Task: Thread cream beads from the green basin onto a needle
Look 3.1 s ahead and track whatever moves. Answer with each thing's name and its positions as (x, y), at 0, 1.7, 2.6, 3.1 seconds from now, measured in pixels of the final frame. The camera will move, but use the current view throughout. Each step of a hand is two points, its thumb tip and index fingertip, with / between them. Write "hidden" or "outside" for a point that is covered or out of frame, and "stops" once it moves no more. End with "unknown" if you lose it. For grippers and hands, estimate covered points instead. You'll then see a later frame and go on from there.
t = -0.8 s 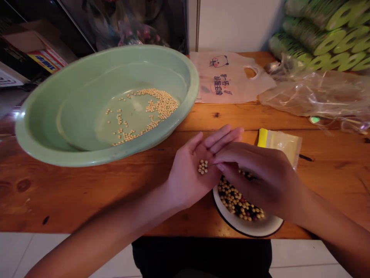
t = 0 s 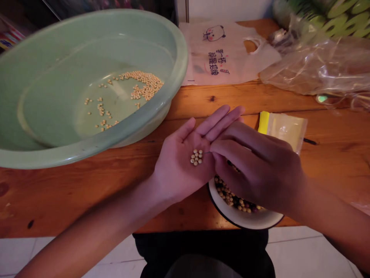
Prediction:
right hand: (222, 152)/(214, 158) (263, 139)/(264, 141) (221, 158)/(206, 159) (224, 159)/(203, 156)

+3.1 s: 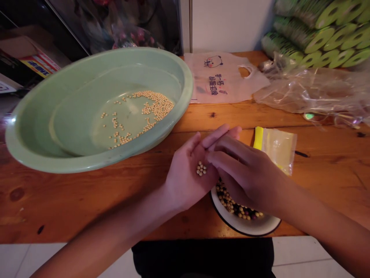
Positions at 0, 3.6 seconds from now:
right hand: (224, 168)/(205, 165) (220, 158)/(214, 162)

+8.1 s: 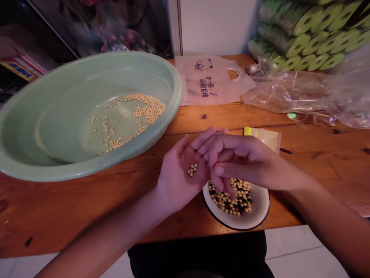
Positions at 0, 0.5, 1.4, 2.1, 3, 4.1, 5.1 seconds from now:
thin beading needle: hidden hidden hidden hidden hidden (198, 162) (243, 127)
right hand: (212, 170)/(210, 167) (209, 163)/(204, 165) (209, 165)/(209, 171) (209, 166)/(208, 175) (208, 166)/(205, 172) (209, 162)/(204, 167) (236, 136)/(234, 141)

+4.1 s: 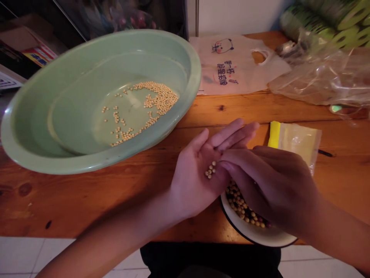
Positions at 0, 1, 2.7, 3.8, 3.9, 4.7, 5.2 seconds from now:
thin beading needle: (217, 162) (302, 120) hidden hidden hidden (220, 164) hidden
left hand: (214, 128)/(244, 119) (210, 133)/(238, 122) (211, 132)/(238, 116) (213, 136)/(242, 121) (213, 134)/(244, 121) (212, 131)/(241, 120) (213, 131)/(239, 123)
right hand: (232, 164)/(224, 168) (284, 135)/(287, 142) (231, 168)/(226, 173) (231, 167)/(229, 173) (233, 167)/(231, 174) (234, 166)/(224, 171) (255, 147)/(254, 151)

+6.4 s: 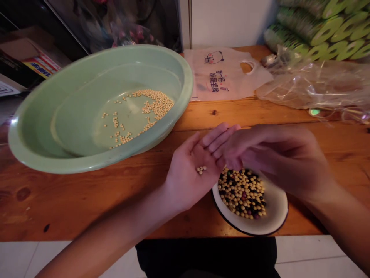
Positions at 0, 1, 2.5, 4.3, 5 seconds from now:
thin beading needle: hidden hidden (211, 152) (210, 164) hidden
right hand: (236, 159)/(227, 157) (218, 167)/(216, 175) (222, 161)/(207, 148) (224, 165)/(218, 171) (222, 170)/(216, 176)

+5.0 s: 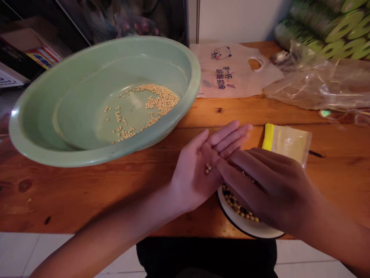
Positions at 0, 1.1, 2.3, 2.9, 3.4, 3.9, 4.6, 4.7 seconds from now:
thin beading needle: hidden hidden hidden (260, 130) (232, 152) (215, 165) (214, 167) (214, 168)
right hand: (229, 170)/(222, 176) (229, 163)/(225, 170) (230, 163)/(224, 166) (257, 144)/(246, 136) (258, 163)/(262, 175) (229, 164)/(222, 168) (227, 167)/(224, 171) (227, 167)/(225, 174)

